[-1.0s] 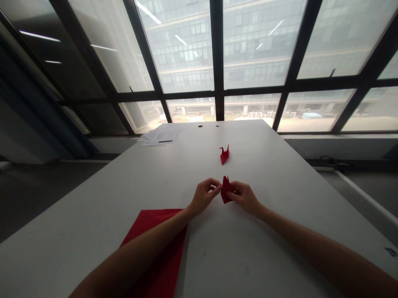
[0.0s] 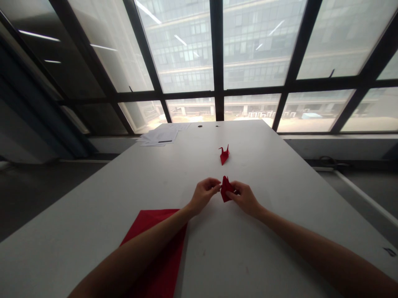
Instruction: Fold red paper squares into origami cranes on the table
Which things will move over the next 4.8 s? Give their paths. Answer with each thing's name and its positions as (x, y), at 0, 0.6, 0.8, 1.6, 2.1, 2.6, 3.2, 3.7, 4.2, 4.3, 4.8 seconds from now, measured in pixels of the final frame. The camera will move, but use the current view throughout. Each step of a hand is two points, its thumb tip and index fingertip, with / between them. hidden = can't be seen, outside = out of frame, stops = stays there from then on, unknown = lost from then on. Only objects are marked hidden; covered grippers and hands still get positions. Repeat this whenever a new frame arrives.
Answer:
red origami crane: (226, 190) (226, 191) (226, 189) (224, 192) (224, 192) (225, 189) (226, 188) (227, 187) (224, 184) stops
right hand: (226, 192)/(225, 190) (225, 193)/(224, 190) (226, 191)/(224, 190) (225, 190)/(225, 194) (225, 190)/(225, 193) (226, 188)/(227, 192) (228, 186)/(227, 189) (228, 186)/(228, 188) stops

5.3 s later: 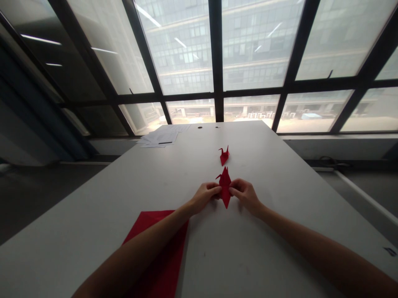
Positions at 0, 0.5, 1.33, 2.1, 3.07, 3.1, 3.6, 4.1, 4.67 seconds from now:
right hand: (229, 188)/(231, 189) (227, 190)/(228, 181) (228, 188)/(228, 185) stops

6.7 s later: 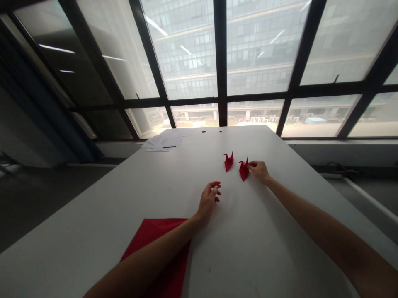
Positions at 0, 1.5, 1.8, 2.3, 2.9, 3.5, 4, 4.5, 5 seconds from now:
red origami crane: (244, 171) (237, 163) stops
red paper square: (158, 257) (158, 257) (176, 246) (219, 219) (225, 215) (227, 213) (227, 213) (227, 209) (226, 207)
left hand: (218, 187)/(220, 184) (215, 179)/(219, 177) (219, 169)/(222, 169) (212, 202)/(218, 194) (224, 226)/(226, 200) (220, 221)/(222, 196) (220, 223)/(223, 198) (215, 210)/(224, 203) (214, 208)/(221, 200)
right hand: (246, 164)/(247, 165) (252, 159)/(249, 157) (210, 251)/(203, 250) (240, 239)/(233, 235) (228, 227)/(224, 200) (229, 224)/(226, 197) (229, 223)/(226, 197) (236, 208)/(228, 207) (238, 204)/(232, 203)

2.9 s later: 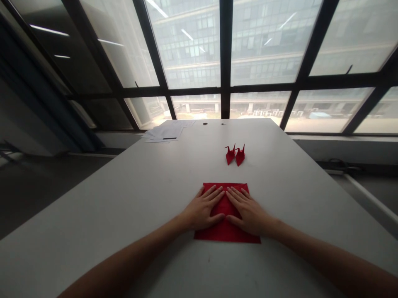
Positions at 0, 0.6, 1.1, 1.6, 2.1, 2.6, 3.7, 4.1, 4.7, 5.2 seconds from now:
red paper square: (226, 208) (229, 206) (228, 206) (228, 202) (228, 200) (229, 197) (227, 201) (226, 200) (226, 198) (227, 204)
left hand: (224, 218)/(227, 192) (221, 213)/(224, 188) (221, 215)/(225, 190) (216, 202)/(225, 195) (215, 200)/(222, 192) (216, 199)/(221, 194) (217, 207)/(221, 188) (212, 198)/(219, 197) (217, 202)/(218, 202) (215, 205)/(219, 188)
right hand: (228, 219)/(225, 192) (230, 216)/(227, 190) (230, 215)/(227, 190) (237, 200)/(229, 199) (240, 197)/(233, 196) (243, 192)/(239, 185) (235, 206)/(231, 190) (239, 198)/(233, 198) (238, 198)/(239, 197) (238, 205)/(229, 193)

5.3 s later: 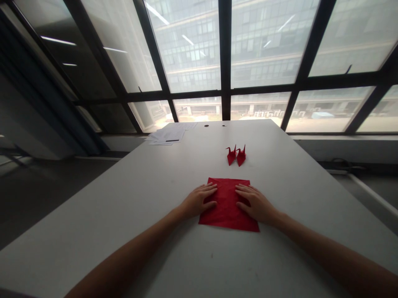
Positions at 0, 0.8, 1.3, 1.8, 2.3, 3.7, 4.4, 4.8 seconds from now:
left hand: (216, 204)/(220, 188) (212, 192)/(216, 192) (212, 191)/(216, 184) (213, 194)/(216, 192) (213, 195)/(215, 194) (216, 200)/(222, 195) (214, 193)/(219, 187) (218, 198)/(220, 198)
right hand: (239, 203)/(233, 190) (241, 194)/(235, 193) (240, 197)/(236, 192) (240, 197)/(237, 192) (240, 196)/(238, 192) (240, 194)/(238, 199) (244, 190)/(240, 192) (244, 190)/(238, 190)

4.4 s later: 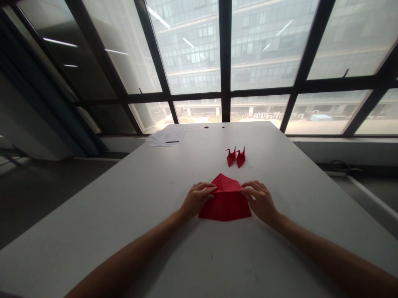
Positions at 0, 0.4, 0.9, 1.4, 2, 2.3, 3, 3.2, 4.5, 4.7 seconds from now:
red paper square: (226, 195) (227, 200) (225, 211) (225, 208) (227, 209) (229, 210) (229, 210) (227, 207) (223, 204) (223, 203)
left hand: (213, 195)/(219, 188) (218, 199)/(220, 199) (220, 199)/(218, 200) (223, 199)/(218, 191) (223, 209)/(234, 199) (224, 216)/(232, 201) (228, 219)/(232, 197) (228, 219)/(230, 194) (220, 207)/(222, 189) (218, 200)/(218, 183)
right hand: (244, 191)/(239, 193) (244, 191)/(238, 192) (234, 202)/(233, 201) (236, 191)/(229, 193) (236, 202)/(233, 200) (236, 203)/(230, 203) (236, 203)/(228, 200) (233, 208)/(224, 197) (228, 220)/(222, 198) (228, 221)/(221, 198)

